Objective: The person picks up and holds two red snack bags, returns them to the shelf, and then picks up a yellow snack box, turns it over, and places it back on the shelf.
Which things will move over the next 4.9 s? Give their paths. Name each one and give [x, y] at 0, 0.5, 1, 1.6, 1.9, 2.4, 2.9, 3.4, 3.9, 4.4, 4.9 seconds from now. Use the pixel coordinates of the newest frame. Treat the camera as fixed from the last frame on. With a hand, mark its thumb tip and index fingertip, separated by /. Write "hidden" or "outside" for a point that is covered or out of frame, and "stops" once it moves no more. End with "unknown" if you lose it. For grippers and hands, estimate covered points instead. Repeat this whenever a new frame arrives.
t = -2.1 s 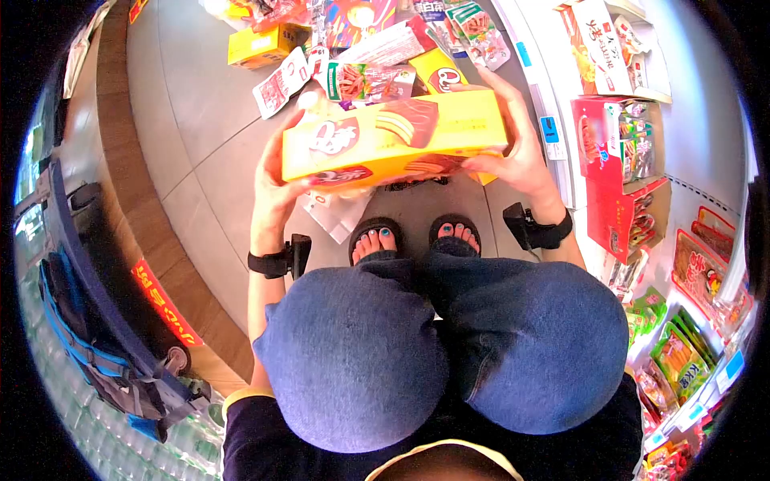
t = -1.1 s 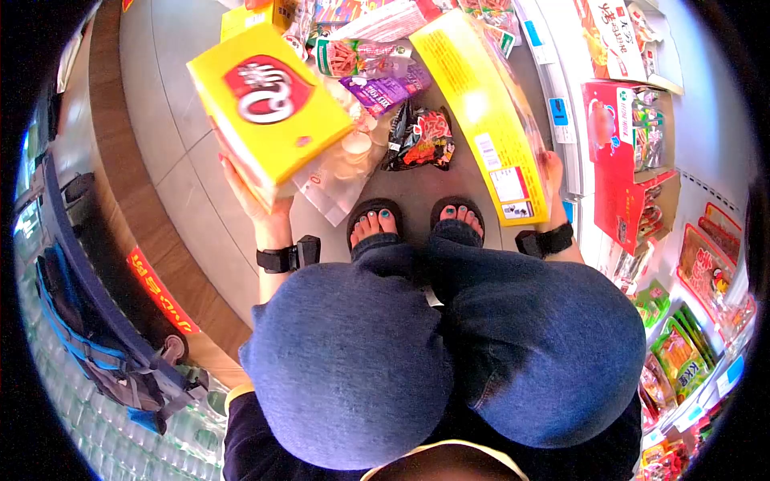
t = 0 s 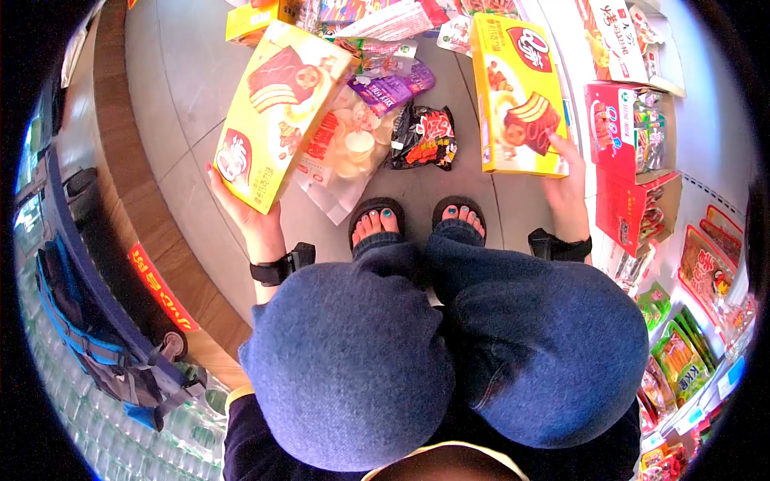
yellow Q-brand chocolate cake box: [283, 114] [285, 109] [329, 110] [409, 40] hidden hidden hidden hidden hidden hidden hidden
yellow Q-brand chocolate cake box: [520, 94] [507, 87] [483, 87] [459, 89] stops
left hand: [209, 168]/[231, 143] [208, 168]/[231, 143] [219, 151]/[248, 124] [283, 128]/[259, 83] unknown
right hand: [551, 134]/[544, 109] [515, 139]/[542, 93] [474, 114]/[515, 56] [500, 66]/outside unknown

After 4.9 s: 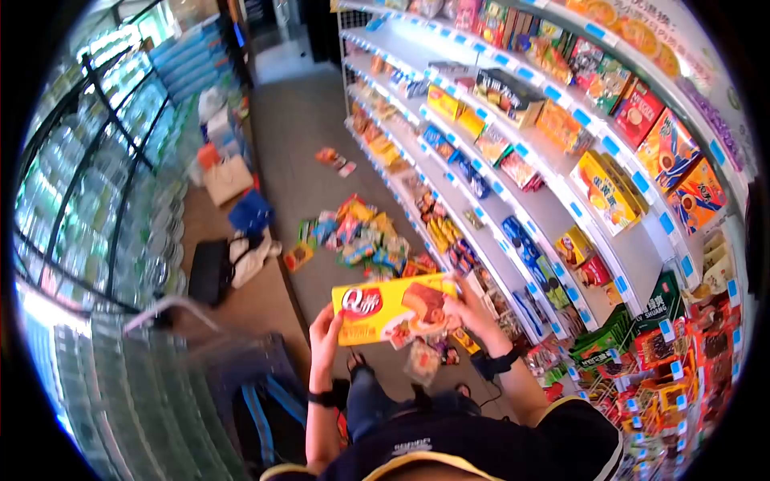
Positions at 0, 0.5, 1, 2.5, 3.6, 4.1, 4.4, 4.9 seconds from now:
yellow Q-brand chocolate cake box: [396, 309] [336, 264] [399, 239] [557, 369] [643, 332] [641, 329] [626, 331] [619, 321]
left hand: [340, 315]/[338, 302] [281, 260]/[288, 253] [345, 214]/[354, 213] [512, 355]/[532, 320] [623, 311]/[624, 293] [620, 316]/[618, 298] [608, 312]/[604, 300] [602, 305]/[596, 292]
right hand: [447, 300]/[448, 277] [386, 269]/[393, 252] [449, 247]/[460, 238] [581, 406]/[585, 394] [653, 358]/[664, 348] [648, 354]/[663, 339] [639, 351]/[649, 339] [631, 340]/[638, 329]

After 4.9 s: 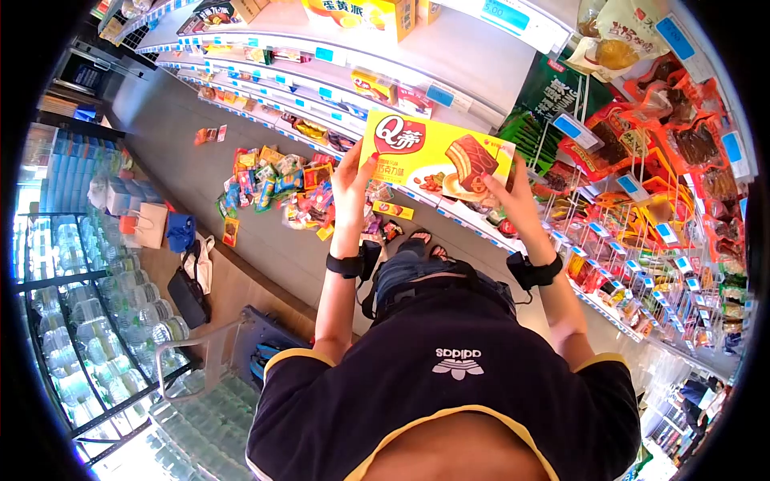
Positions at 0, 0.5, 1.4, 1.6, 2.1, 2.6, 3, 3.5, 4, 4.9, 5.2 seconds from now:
yellow Q-brand chocolate cake box: [437, 158] [437, 153] [452, 82] [468, 62] [484, 56] [469, 54] [464, 50] [460, 50] [455, 38] [477, 54] [477, 54]
left hand: [372, 157]/[367, 140] [370, 150]/[365, 132] [369, 85]/[362, 57] [393, 55]/[386, 31] [423, 45]/[419, 34] [354, 104]/[349, 88] [345, 132]/[338, 116] [339, 156]/[333, 141] [296, 202]/[289, 191] [260, 333]/[259, 325] [232, 353]/[231, 347]
right hand: [486, 176]/[505, 149] [483, 171]/[504, 144] [510, 118]/[524, 96] [515, 104]/[535, 88] [514, 92]/[551, 73] [507, 77]/[518, 48] [488, 81]/[482, 35] [487, 78]/[480, 37] [484, 71]/[475, 27] [332, 254]/[338, 255] [258, 311]/[257, 309]

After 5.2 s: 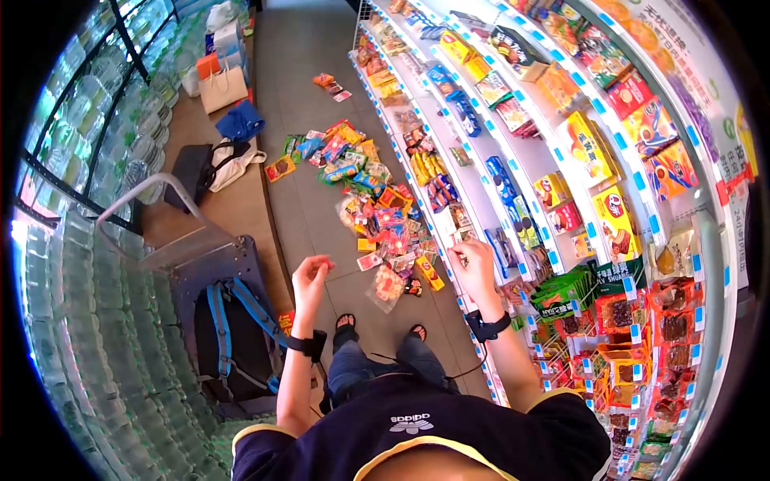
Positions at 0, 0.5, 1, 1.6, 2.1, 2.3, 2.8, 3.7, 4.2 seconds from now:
yellow Q-brand chocolate cake box: [430, 273] [430, 273] [430, 273] [430, 273] [426, 269] [428, 270] [456, 265] [531, 241] [607, 247]
left hand: [326, 265]/[328, 259] [309, 244]/[307, 245] [395, 256]/[392, 255] [393, 277]/[393, 275] [376, 275]/[377, 274] [374, 277]/[374, 276] [426, 254]/[421, 244] [495, 231]/[493, 215] [587, 231]/[592, 206]
right hand: [453, 253]/[456, 251] [443, 250]/[447, 250] [479, 271]/[480, 270] [445, 289]/[446, 287] [431, 283]/[438, 275] [435, 284]/[441, 277] [479, 285]/[477, 271] [573, 263]/[588, 249] [622, 280]/[638, 273]

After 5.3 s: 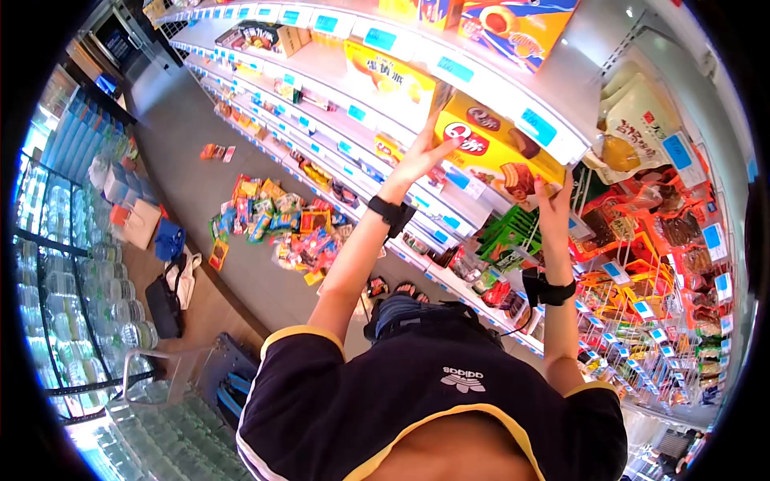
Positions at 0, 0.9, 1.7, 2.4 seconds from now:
left hand: [458, 142]/[450, 113] [466, 143]/[453, 101] [357, 53]/[333, 43] [353, 46]/[348, 40]
right hand: [538, 181]/[568, 163] [525, 181]/[555, 164] [393, 109]/[401, 79] [401, 95]/[406, 67]

